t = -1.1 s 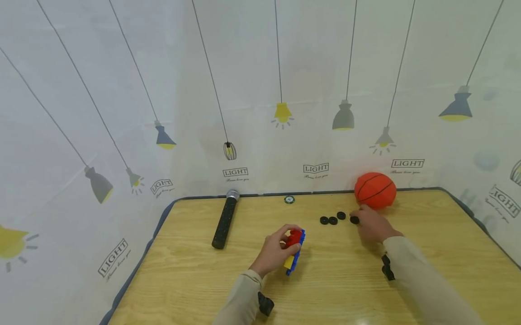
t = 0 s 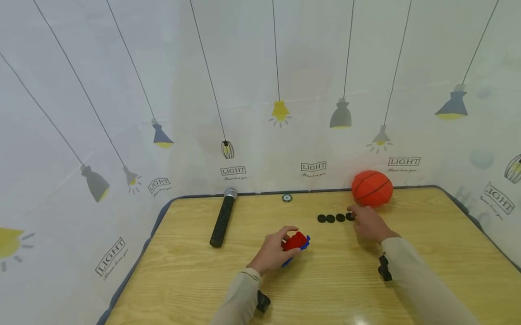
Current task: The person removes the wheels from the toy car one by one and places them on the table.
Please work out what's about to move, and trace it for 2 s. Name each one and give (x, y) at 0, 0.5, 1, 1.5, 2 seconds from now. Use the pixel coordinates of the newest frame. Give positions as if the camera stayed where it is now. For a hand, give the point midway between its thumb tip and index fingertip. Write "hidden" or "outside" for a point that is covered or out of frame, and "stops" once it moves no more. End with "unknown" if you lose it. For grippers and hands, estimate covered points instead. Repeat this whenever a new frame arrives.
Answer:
red, yellow and blue toy car: (295, 246) (300, 247) (301, 245) (306, 240) (305, 234)
right hand: (348, 214) (317, 225) (307, 240) (314, 232) (316, 227)

